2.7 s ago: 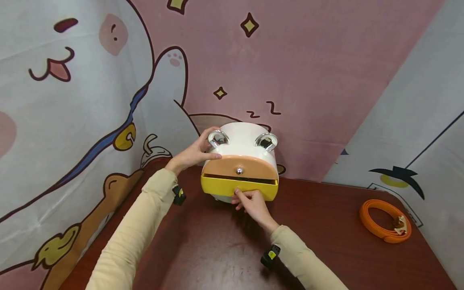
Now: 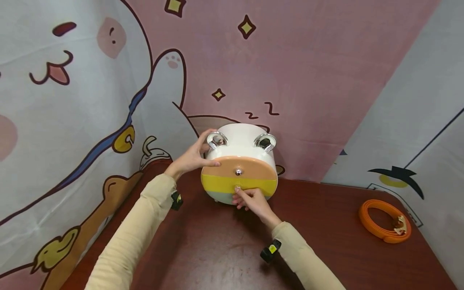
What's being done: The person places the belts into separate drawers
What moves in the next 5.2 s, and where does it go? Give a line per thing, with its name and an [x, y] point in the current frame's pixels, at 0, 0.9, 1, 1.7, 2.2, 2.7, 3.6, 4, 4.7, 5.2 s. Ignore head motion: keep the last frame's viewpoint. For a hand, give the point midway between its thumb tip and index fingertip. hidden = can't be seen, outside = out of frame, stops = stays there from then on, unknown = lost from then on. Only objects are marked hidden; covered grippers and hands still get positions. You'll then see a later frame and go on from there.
pale green drawer: [228, 199] [228, 199] [228, 199] [233, 198] [235, 199] [236, 200] [237, 202] [237, 203] [238, 206] [237, 209]
right hand: [239, 194] [239, 206] [238, 205] [238, 202] [238, 205] [238, 208] [238, 211] [238, 213] [238, 220] [238, 224]

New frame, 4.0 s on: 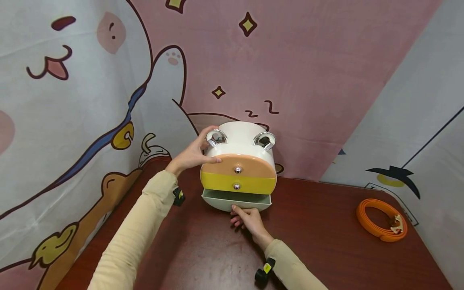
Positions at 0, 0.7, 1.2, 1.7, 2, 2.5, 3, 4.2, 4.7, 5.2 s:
pale green drawer: [236, 201] [237, 204] [237, 207] [237, 209] [237, 210] [236, 213] [236, 215] stops
right hand: [237, 211] [237, 218] [237, 222] [237, 227] [238, 229] [236, 235] [237, 241] [238, 251] [261, 258] [279, 244]

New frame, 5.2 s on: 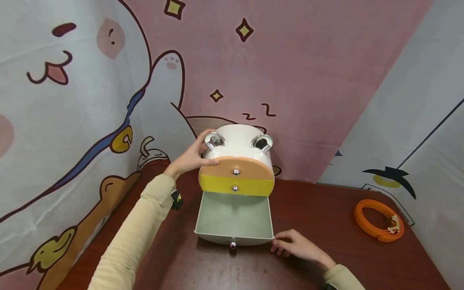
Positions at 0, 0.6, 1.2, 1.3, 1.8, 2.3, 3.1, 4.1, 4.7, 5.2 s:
coiled orange belt: [379, 220] [379, 220] [379, 220] [379, 220] [379, 220] [379, 220] [377, 219] [374, 217] [357, 219] [350, 222]
right hand: [277, 245] [294, 227] [320, 219] [325, 218] [356, 216] [380, 215] [396, 218] [401, 220] [380, 214] [368, 214]

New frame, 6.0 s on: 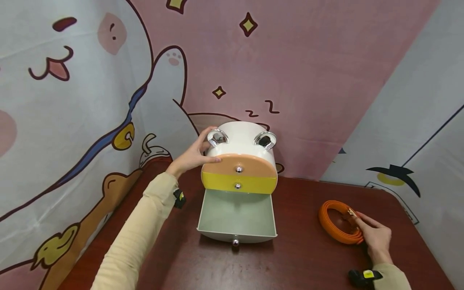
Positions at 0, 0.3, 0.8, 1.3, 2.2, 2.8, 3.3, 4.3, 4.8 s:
coiled orange belt: [342, 222] [336, 221] [327, 221] [316, 220] [306, 216] [297, 215] [286, 215] [265, 213] [257, 211]
right hand: [360, 214] [353, 212] [343, 211] [333, 209] [323, 204] [315, 202] [302, 201] [280, 199] [272, 196]

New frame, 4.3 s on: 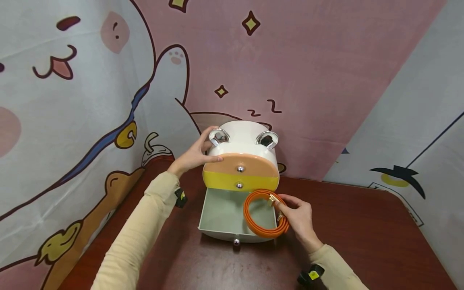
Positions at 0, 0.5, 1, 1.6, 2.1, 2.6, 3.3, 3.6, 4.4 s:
coiled orange belt: [266, 213] [257, 211] [249, 212] [243, 212] [238, 212] stops
right hand: [282, 199] [273, 196] [265, 197] [257, 197] [254, 196] [253, 203] [244, 228] [241, 239] [241, 252]

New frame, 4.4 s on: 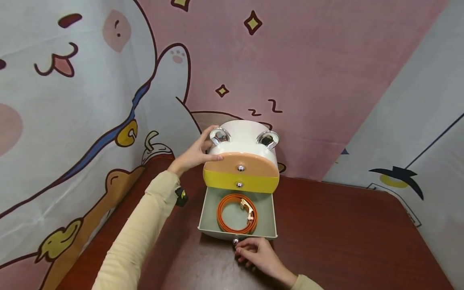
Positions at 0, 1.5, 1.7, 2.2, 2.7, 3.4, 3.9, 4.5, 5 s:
pale green drawer: [238, 215] [237, 213] [238, 212] [239, 209] [239, 207] [238, 204] [239, 202] [239, 199] [239, 196]
right hand: [241, 251] [236, 242] [237, 240] [240, 233] [239, 229] [240, 220] [240, 217] [240, 210] [241, 205]

